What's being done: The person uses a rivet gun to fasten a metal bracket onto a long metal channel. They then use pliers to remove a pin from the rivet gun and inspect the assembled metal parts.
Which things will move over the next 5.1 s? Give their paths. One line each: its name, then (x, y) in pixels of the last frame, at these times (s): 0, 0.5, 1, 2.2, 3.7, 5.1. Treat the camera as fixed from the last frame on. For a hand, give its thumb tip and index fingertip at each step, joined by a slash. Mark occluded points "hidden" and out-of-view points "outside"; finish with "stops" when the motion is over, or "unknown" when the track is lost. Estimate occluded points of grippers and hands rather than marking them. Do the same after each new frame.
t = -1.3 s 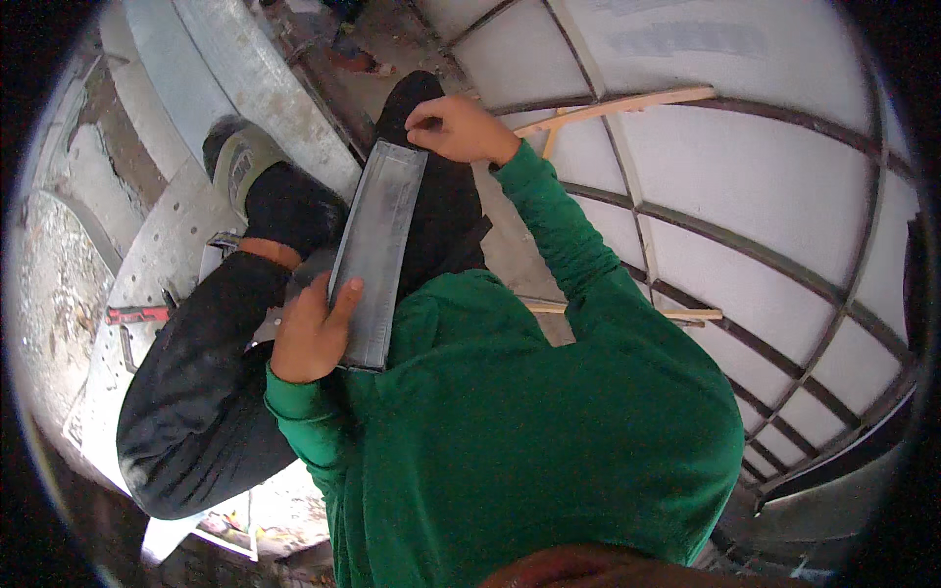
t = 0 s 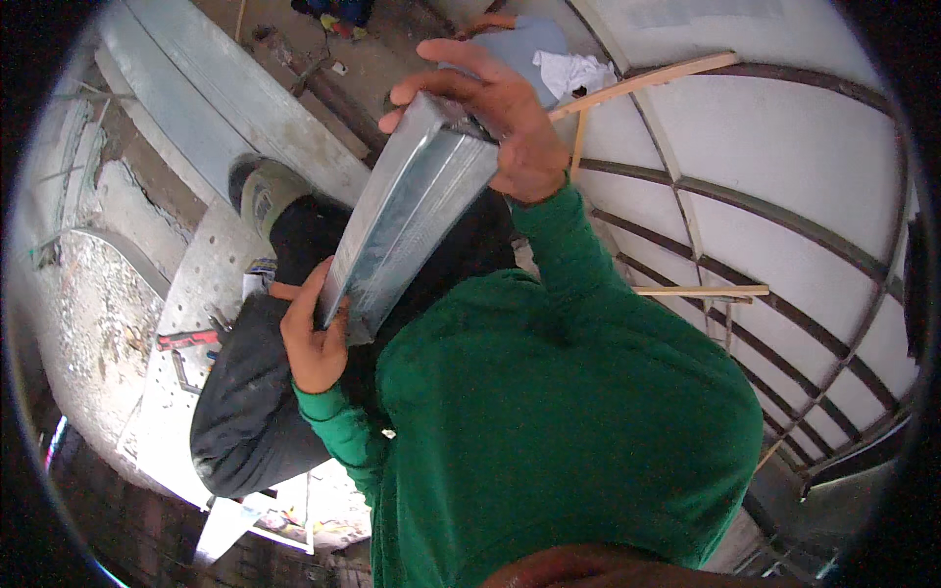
galvanized metal channel with riveted ends: (404, 213) (415, 282) (407, 338) (327, 271) (284, 77) (353, 91)
left hand: (340, 300)/(327, 260) (353, 271)/(355, 226) (362, 272)/(350, 236) (260, 306)/(299, 268) (276, 298)/(284, 259) (222, 302)/(216, 245)
right hand: (517, 166)/(424, 49) (430, 377)/(347, 259) (388, 418)/(295, 356) (360, 73)/(277, 116) (316, 201)/outside (360, 130)/(347, 33)

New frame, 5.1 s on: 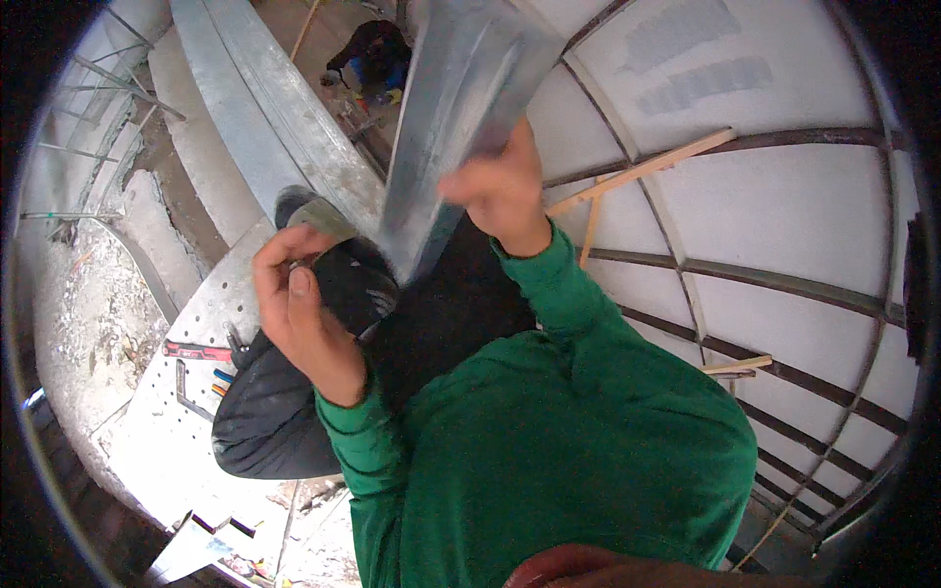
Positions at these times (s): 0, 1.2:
galvanized metal channel with riveted ends: (448, 132) (395, 190)
left hand: (303, 270)/(301, 228) (456, 232)/(299, 194)
right hand: (452, 162)/(448, 88) (439, 142)/(396, 139)

